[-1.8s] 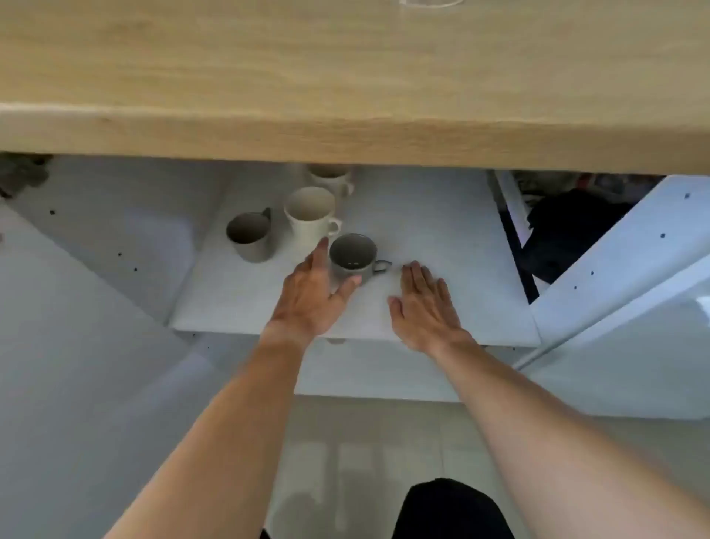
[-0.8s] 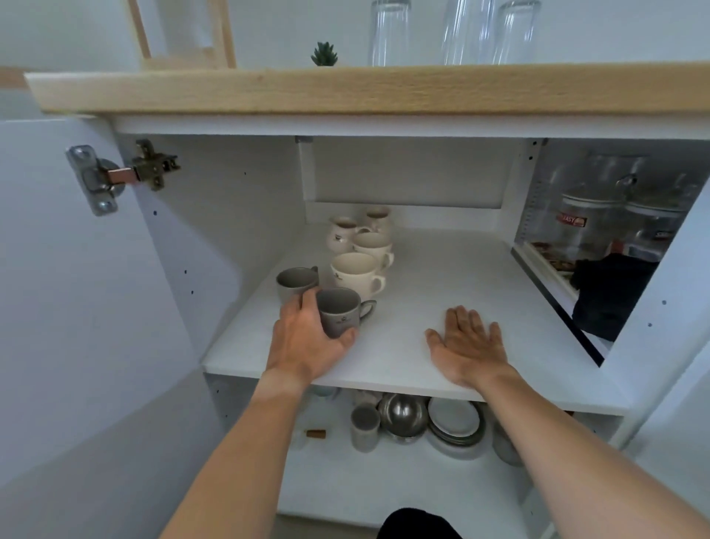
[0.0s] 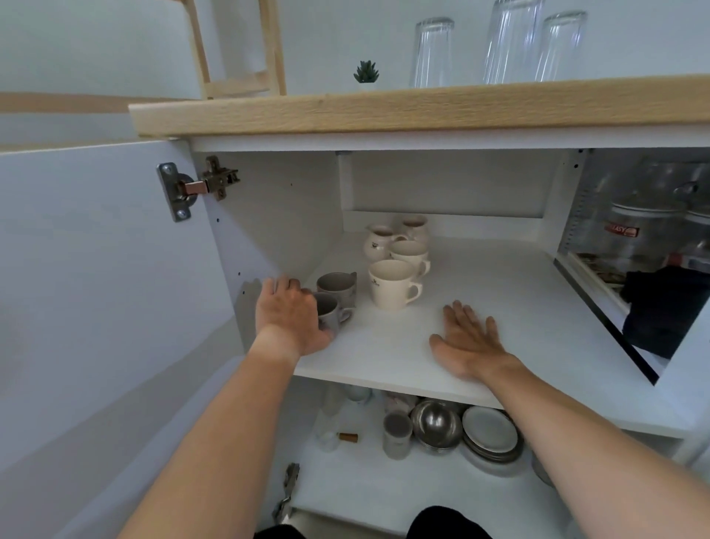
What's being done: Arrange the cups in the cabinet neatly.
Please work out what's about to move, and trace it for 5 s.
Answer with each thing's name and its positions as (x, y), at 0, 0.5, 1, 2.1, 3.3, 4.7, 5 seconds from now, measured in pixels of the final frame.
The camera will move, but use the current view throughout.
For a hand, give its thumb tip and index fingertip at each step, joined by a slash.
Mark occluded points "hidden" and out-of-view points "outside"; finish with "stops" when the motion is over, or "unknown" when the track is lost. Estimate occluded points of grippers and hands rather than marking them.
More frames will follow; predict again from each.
gray mug with curved handle: (327, 315) (303, 312) (286, 298) stops
gray-brown mug: (337, 289) (337, 289) (343, 284) (306, 266) stops
cream mug: (393, 283) (393, 283) (393, 283) (388, 278) (340, 254) (328, 240) (328, 240)
cream mug: (408, 256) (408, 256) (408, 256) (408, 256) (408, 256) (404, 248) (390, 243)
small cream jug: (379, 242) (379, 242) (379, 242) (379, 242) (379, 242) (379, 242) (371, 226)
left hand: (328, 321)/(298, 300) (304, 329)/(279, 291) (357, 295)/(344, 271) (377, 295)/(382, 250) (341, 261)/(327, 248) (416, 256)/(400, 233) (401, 254)/(386, 231)
right hand: (435, 334)/(446, 304) (411, 325)/(434, 302) (403, 303)/(436, 276) (391, 309)/(409, 293) (387, 304)/(405, 289) stops

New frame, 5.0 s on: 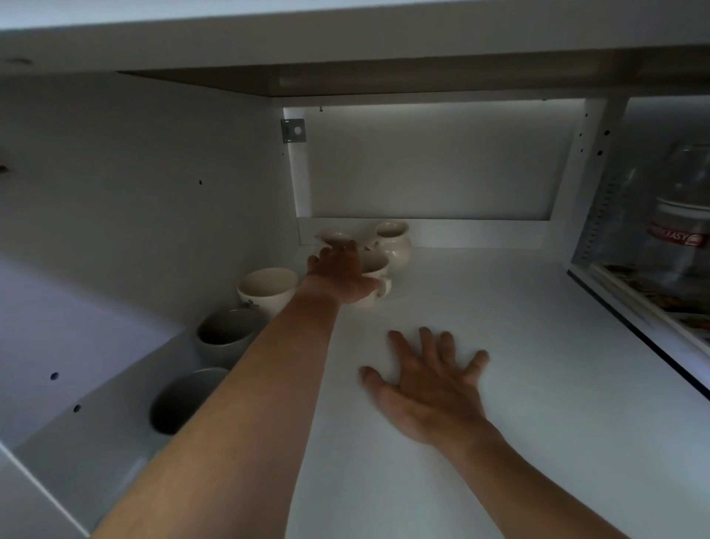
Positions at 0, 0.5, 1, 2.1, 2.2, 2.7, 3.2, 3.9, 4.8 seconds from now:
cream mug: (369, 277) (331, 272) (305, 267) (271, 246) stops
small cream jug: (336, 242) (329, 239) (326, 244) (304, 231) stops
small cream jug: (392, 243) (392, 243) (392, 243) (392, 243) (392, 243) (392, 243) (394, 244) (389, 240) (348, 229)
left hand: (383, 283)/(358, 248) (345, 271)/(322, 242) (306, 262)/(291, 245) (330, 250)/(313, 237) (324, 245)/(312, 235) (367, 255)/(344, 214) (395, 244)/(389, 228) (378, 236)/(384, 222) (350, 229)/(360, 213)
right hand: (367, 367)/(392, 327) (362, 363)/(389, 320) (361, 358)/(389, 316) (360, 359)/(389, 316) (360, 359)/(389, 315) (360, 357)/(389, 313) (362, 358)/(388, 314) (362, 358)/(389, 312) (357, 355)/(389, 308)

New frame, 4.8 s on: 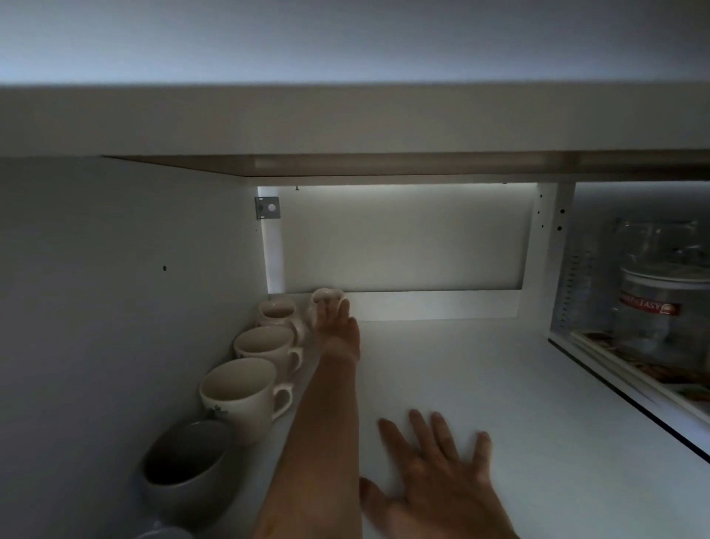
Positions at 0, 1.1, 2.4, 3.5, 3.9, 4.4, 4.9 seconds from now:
small cream jug: (326, 307) (317, 306) (333, 315) (337, 323) (340, 328) stops
left hand: (328, 307)/(338, 289) (345, 327)/(339, 301) (343, 312)/(347, 304) (348, 317)/(339, 314) (377, 321)/(349, 293) (388, 376)/(360, 343) outside/(354, 493)
right hand: (354, 474)/(383, 402) (357, 482)/(380, 402) (353, 477)/(383, 404) (358, 476)/(382, 407) (360, 476)/(383, 410) (360, 477)/(384, 416) outside/(490, 493)

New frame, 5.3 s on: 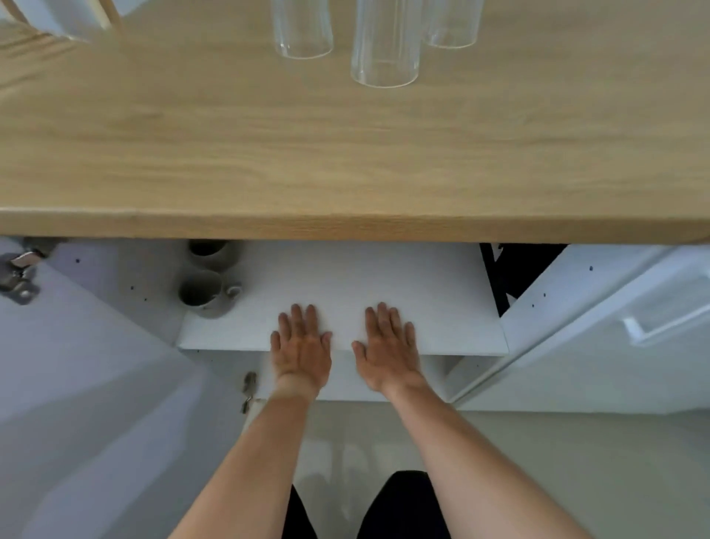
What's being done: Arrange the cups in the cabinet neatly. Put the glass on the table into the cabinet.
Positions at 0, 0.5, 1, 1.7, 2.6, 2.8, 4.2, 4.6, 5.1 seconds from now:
ribbed clear glass: (302, 27) (302, 27) (302, 27) (302, 27) outside outside outside (287, 241) (271, 345)
ribbed clear glass: (387, 41) (387, 41) (387, 41) (387, 41) outside outside outside outside (423, 348)
left hand: (324, 328)/(307, 301) (320, 343)/(302, 316) (302, 440)/(279, 361) (269, 146)/(241, 110) outside outside outside/(268, 23) (418, 290)/(274, 257) (316, 360)/(259, 335)
right hand: (358, 338)/(372, 304) (367, 358)/(392, 326) (390, 437)/(432, 362) (482, 53)/outside outside outside (536, 46)/outside (585, 345)/(637, 220) (393, 386)/(430, 342)

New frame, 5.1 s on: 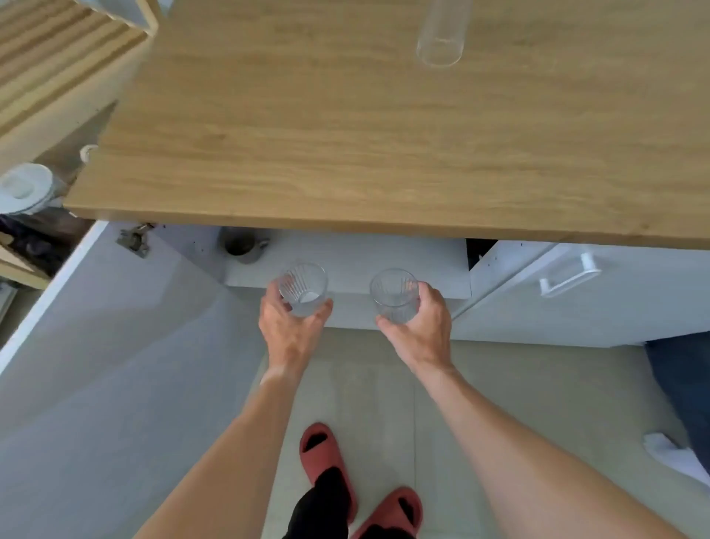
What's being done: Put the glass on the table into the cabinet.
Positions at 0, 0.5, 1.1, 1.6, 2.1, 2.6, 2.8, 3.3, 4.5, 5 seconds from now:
ribbed clear glass: (302, 289) (293, 249) (297, 224) (299, 232) stops
ribbed clear glass: (395, 296) (349, 246) (341, 235) stops
clear drinking glass: (444, 32) (444, 32) (444, 32) (444, 32) (444, 32) (444, 32) (444, 32) (438, 24) (375, 286) (386, 240)
left hand: (331, 300)/(293, 282) (313, 257)/(286, 244) (314, 238)/(280, 224) (323, 299)/(313, 267) (379, 204)/(363, 187) (435, 55)/(413, 34) (464, 45)/(425, 19) (466, 33)/(419, 13) (399, 306)/(365, 269) (399, 256)/(378, 225)
right hand: (378, 316)/(403, 291) (336, 260)/(356, 243) (332, 253)/(363, 227) (386, 299)/(411, 264) (459, 210)/(495, 163) (441, 135)/(483, 103) (440, 134)/(482, 100) (441, 134)/(485, 100) (432, 307)/(448, 275) (405, 297)/(422, 274)

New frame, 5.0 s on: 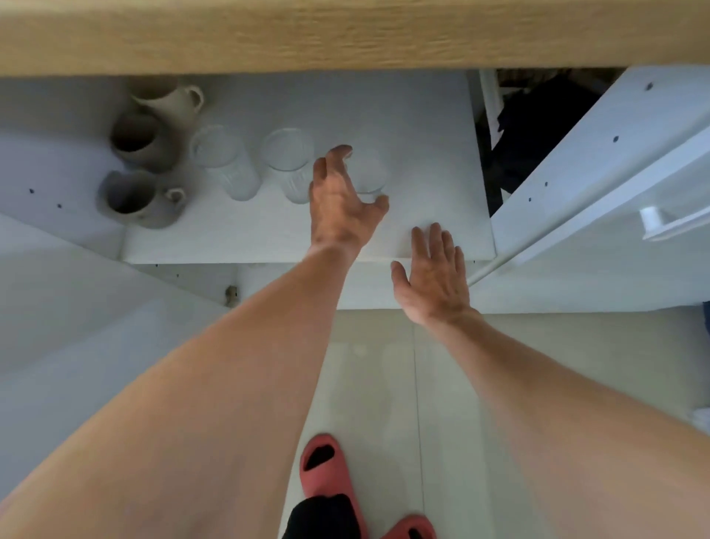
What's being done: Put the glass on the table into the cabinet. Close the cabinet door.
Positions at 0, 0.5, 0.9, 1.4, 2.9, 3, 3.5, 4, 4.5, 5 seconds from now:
clear drinking glass: (364, 176) (373, 158) (369, 165) (369, 165) (369, 165) (369, 165) (369, 165) (369, 165) hidden hidden
white cabinet door: (78, 333) (78, 333) (78, 333) (78, 333) outside outside hidden hidden (208, 382) hidden
left hand: (384, 196)/(348, 149) (385, 179)/(353, 129) (393, 180)/(337, 119) (352, 268)/(310, 227) unknown
right hand: (397, 261)/(421, 225) (392, 250)/(415, 215) (394, 249)/(418, 212) (409, 268)/(433, 214) unknown

